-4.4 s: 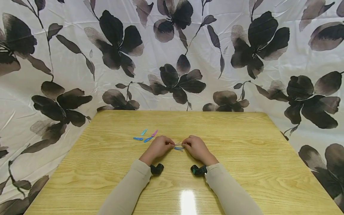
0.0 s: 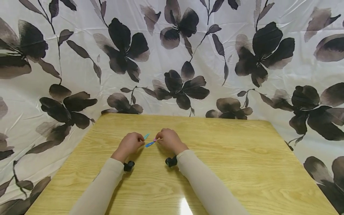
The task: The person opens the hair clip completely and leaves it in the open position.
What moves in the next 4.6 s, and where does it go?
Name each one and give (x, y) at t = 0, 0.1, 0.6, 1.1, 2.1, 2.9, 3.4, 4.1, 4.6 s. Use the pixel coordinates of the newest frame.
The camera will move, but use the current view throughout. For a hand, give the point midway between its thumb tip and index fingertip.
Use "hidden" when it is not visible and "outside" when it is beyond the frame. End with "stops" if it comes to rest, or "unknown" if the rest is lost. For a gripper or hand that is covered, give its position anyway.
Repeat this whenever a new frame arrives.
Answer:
blue hair clip: (150, 144) (150, 144) (150, 144) (149, 144) (150, 144) (151, 143) (154, 141) (160, 139) (166, 139)
left hand: (141, 142) (140, 142) (141, 144) (143, 145) (142, 146) (142, 144) (144, 143) (151, 140) (158, 140)
right hand: (152, 139) (151, 140) (149, 140) (148, 141) (149, 142) (151, 141) (153, 140) (159, 139) (166, 139)

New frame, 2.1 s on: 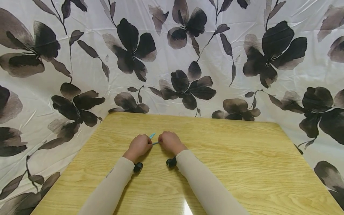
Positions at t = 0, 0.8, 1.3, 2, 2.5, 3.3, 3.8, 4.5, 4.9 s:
blue hair clip: (155, 143) (157, 142) (159, 140) (166, 139) (172, 139) (181, 140) (185, 140) stops
left hand: (148, 145) (148, 143) (150, 142) (157, 140) (164, 139) (172, 139) (177, 139) stops
right hand: (155, 142) (157, 141) (159, 140) (165, 139) (172, 139) (180, 140) (184, 140) stops

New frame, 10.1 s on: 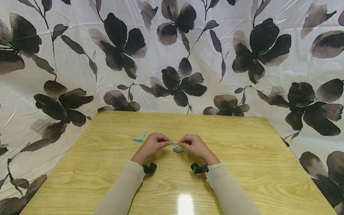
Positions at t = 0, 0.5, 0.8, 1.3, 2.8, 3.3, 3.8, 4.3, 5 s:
blue hair clip: (175, 144) (174, 146) (173, 147) (173, 149) (172, 152) stops
left hand: (166, 141) (166, 143) (165, 144) (165, 146) (164, 149) stops
right hand: (174, 144) (172, 146) (173, 147) (172, 149) (171, 152) stops

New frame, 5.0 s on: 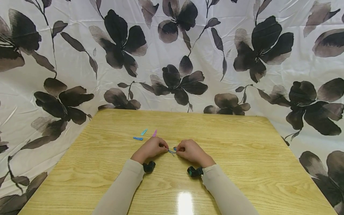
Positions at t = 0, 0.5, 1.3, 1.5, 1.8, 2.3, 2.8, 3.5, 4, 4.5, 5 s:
left hand: (164, 149) (163, 149) (162, 147) (162, 146) (159, 144) (151, 139) (142, 135) (132, 134) (129, 135) stops
right hand: (171, 152) (171, 152) (170, 150) (169, 148) (167, 145) (161, 141) (156, 138) (148, 138) (144, 138) (139, 138) (138, 140)

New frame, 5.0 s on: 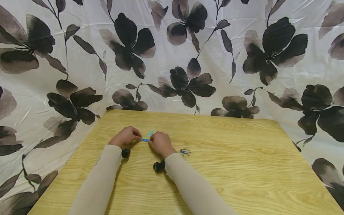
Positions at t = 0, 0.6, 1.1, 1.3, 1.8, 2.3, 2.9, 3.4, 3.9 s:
blue hair clip: (146, 140) (145, 140) (145, 141) (145, 141) (149, 139) (155, 137) (163, 136) (172, 136) (180, 137)
left hand: (137, 138) (137, 139) (136, 140) (137, 140) (140, 137) (146, 136) (154, 135) (161, 135) (170, 136)
right hand: (145, 142) (144, 140) (144, 141) (144, 141) (149, 139) (154, 137) (162, 136) (169, 136) (178, 137)

